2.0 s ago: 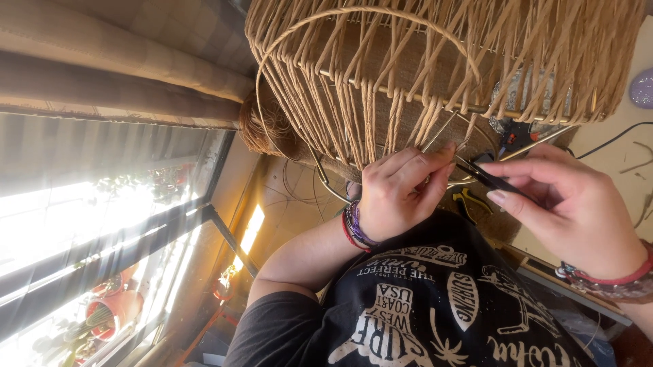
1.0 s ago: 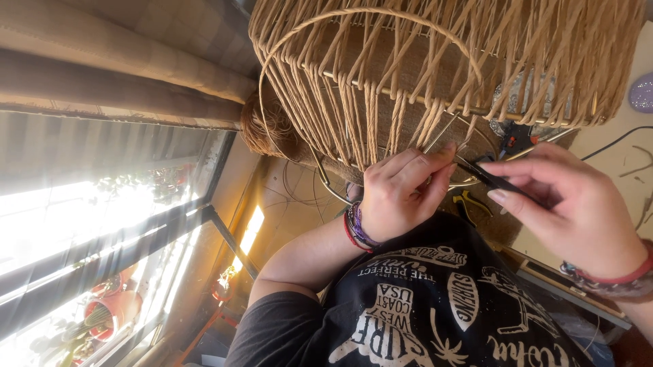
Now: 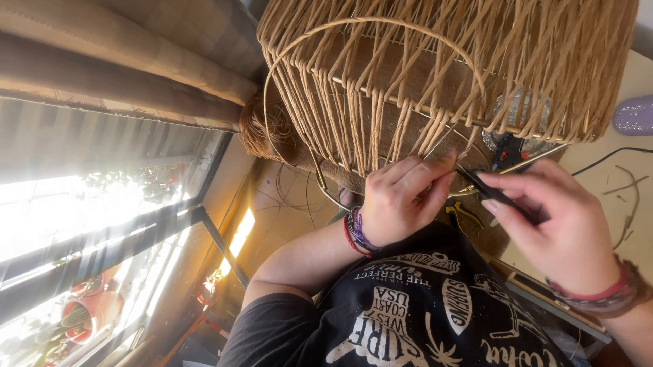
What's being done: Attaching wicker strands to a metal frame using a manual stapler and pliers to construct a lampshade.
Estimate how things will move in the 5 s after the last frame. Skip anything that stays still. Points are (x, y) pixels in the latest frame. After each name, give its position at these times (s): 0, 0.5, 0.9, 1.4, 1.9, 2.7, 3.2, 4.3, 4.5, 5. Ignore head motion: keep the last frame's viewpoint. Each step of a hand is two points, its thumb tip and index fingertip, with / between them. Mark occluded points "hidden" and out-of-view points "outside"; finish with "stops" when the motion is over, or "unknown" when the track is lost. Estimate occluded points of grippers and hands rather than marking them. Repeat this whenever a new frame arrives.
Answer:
small black pliers: (492, 194) (490, 193) (474, 175) (491, 186) (482, 176) (491, 193) (492, 192) (495, 193) (489, 186) (491, 191)
long looped wicker strand: (369, 19) (368, 20) (368, 23) (365, 15) (355, 19) (359, 19) (359, 18) (362, 18) stops
left hand: (452, 174)/(453, 161) (452, 175)/(451, 162) (453, 175)/(451, 166) (453, 181)/(451, 166) (453, 177)/(448, 171) (450, 177)/(445, 170) (451, 177)/(442, 174) (452, 180)/(448, 168) (453, 182)/(451, 166) (457, 180)/(454, 159)
right hand: (490, 205)/(486, 177) (490, 205)/(485, 179) (502, 189)/(484, 182) (498, 187)/(494, 176) (498, 186)/(497, 179) (485, 196)/(490, 183) (484, 194)/(489, 181) (489, 200)/(493, 187) (495, 193)/(494, 183) (499, 198)/(497, 187)

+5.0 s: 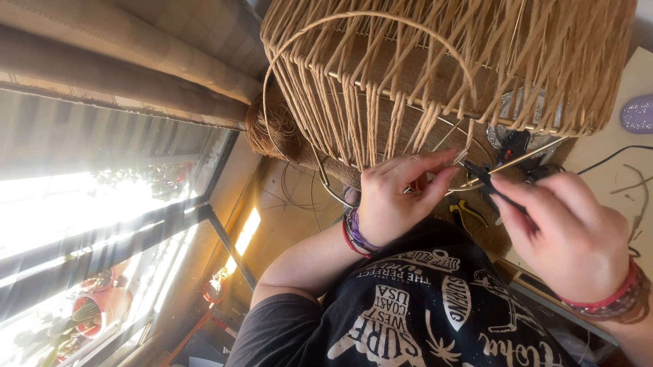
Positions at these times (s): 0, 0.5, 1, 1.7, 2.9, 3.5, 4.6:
small black pliers: (492, 185) (509, 209) hidden hidden hidden hidden hidden
yellow and black pliers: (463, 210) (463, 210) (463, 210) (463, 210) (490, 214) (472, 204) (472, 214)
wicker lampshade on metal frame: (434, 83) (454, 86) (472, 99) (476, 103) (460, 84) (456, 83) (487, 87)
long looped wicker strand: (367, 13) (406, 16) (444, 46) (483, 66) (420, 34) (417, 27) (435, 28)
left hand: (457, 173)/(455, 152) (476, 165)/(463, 165) (468, 170)/(474, 184) (474, 205)/(473, 188) (453, 196)/(457, 199) (446, 198)/(458, 196) (489, 220)/(497, 214)
right hand: (500, 192)/(498, 181) (515, 217)/(523, 214) (487, 203)/(489, 195) (461, 227)/(477, 204) (508, 241)/(495, 194) (484, 220)/(482, 189) (468, 222)/(488, 217)

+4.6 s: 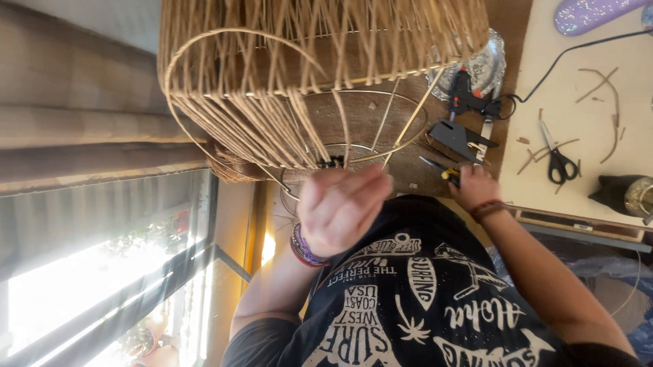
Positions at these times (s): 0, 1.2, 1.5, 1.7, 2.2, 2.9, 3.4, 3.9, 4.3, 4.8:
yellow and black pliers: (449, 174) (431, 169) stops
gray manual stapler: (458, 140) (512, 148) (448, 163) (434, 156) (417, 164) (395, 162) (387, 163) (394, 162) (400, 162) (402, 159)
wicker lampshade on metal frame: (326, 63) (311, 78) (302, 76) (296, 77) (283, 78) (275, 91) stops
long looped wicker strand: (240, 30) (281, 43) (282, 40) (281, 37) (274, 30) (276, 42) (307, 122) (309, 120) (307, 121) (285, 42)
left hand: (387, 190)/(390, 182) (343, 177)/(341, 166) (334, 170)/(338, 167) (329, 168)/(334, 168) (328, 174)/(334, 169) (324, 175)/(328, 167) (326, 174)/(330, 165) (330, 174)/(332, 164) (327, 173)/(331, 164) (326, 168)/(328, 162)
right hand: (447, 184)/(464, 172) (507, 173)/(491, 154) (447, 176)/(442, 138) (436, 165)/(433, 139) (411, 166)/(405, 144) (414, 180)/(406, 131) (407, 162)/(397, 133) (410, 161)/(403, 133) (418, 182)/(415, 129) (417, 168)/(415, 131)

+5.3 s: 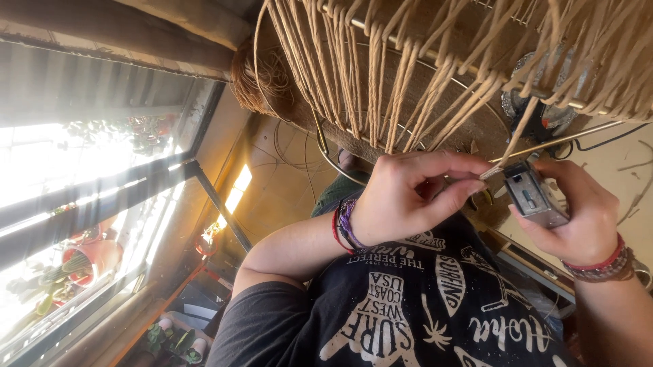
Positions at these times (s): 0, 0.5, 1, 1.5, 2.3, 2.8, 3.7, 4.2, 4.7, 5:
gray manual stapler: (534, 194) (523, 195) (524, 196) (522, 201) (557, 191) (643, 185) (638, 180) (629, 179) (627, 179) (612, 171)
wicker lampshade on metal frame: (459, 61) (465, 64) (473, 63) (487, 60) (498, 44) (515, 36) (527, 38) (517, 45) (518, 46) (510, 46)
long looped wicker strand: (554, 12) (552, 18) (550, 11) outside outside outside outside outside outside outside
left hand: (475, 188)/(486, 170) (476, 182)/(481, 172) (475, 184)/(480, 176) (485, 196)/(483, 173) (471, 185)/(484, 175) (471, 193)/(486, 182) (489, 185)/(490, 182) (484, 174)/(487, 182) (483, 180)/(476, 184) (507, 192)/(483, 166)
right hand: (515, 205)/(537, 167) (511, 213)/(530, 170) (509, 206)/(530, 171) (503, 210)/(526, 175) (495, 219)/(481, 182) (544, 222)/(515, 163) (531, 211)/(511, 152) (524, 221)/(525, 221) (525, 217)/(525, 223) (518, 217)/(499, 163)

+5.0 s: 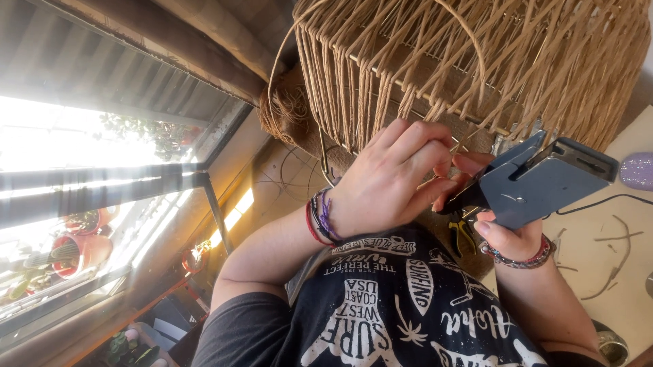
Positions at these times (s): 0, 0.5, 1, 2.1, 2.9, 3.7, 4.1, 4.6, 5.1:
gray manual stapler: (537, 183) (537, 181) (541, 184) (510, 217) (486, 205) (484, 202) (485, 203) (491, 206) (495, 206)
wicker lampshade on metal frame: (460, 83) (457, 85) (458, 87) (461, 87) (428, 72) (424, 72) (429, 70) (438, 75) (444, 77)
long looped wicker strand: (444, 4) (444, 8) (453, 13) (475, 25) (466, 15) (467, 16) (462, 12) (472, 20) (474, 21)
left hand: (457, 177)/(444, 161) (438, 176)/(435, 164) (437, 181)/(439, 176) (435, 187)/(450, 187) (427, 172)/(433, 172) (427, 170)/(430, 172) (427, 167)/(437, 176) (434, 170)/(449, 173) (442, 174)/(445, 164)
right hand: (474, 217)/(462, 173) (476, 202)/(457, 157) (479, 211)/(464, 163) (506, 236)/(510, 196) (486, 221)/(490, 179) (486, 206)/(490, 183) (484, 221)/(494, 182) (482, 220)/(496, 190) (484, 219)/(499, 191)

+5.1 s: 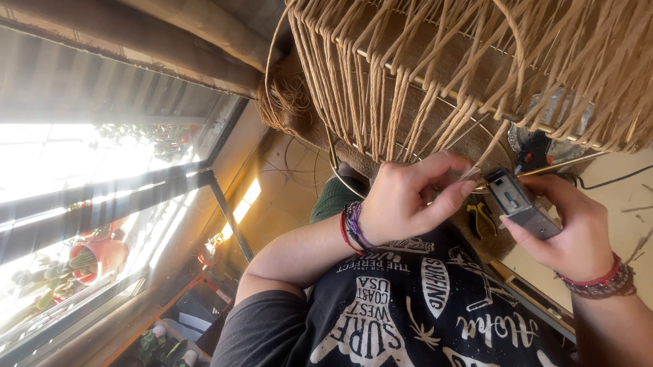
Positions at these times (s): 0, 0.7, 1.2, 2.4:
gray manual stapler: (519, 203) (521, 200) (530, 202) (512, 214)
wicker lampshade on metal frame: (464, 75) (489, 84) (503, 87) (519, 87)
long looped wicker strand: (501, 6) (520, 6) (524, 7) (540, 20)
left hand: (466, 188)/(467, 173) (481, 174)/(491, 181) (488, 179)/(497, 183) (486, 176)/(497, 159)
right hand: (508, 218)/(523, 185) (508, 218)/(523, 188) (514, 219)/(527, 192) (502, 229)/(514, 222)

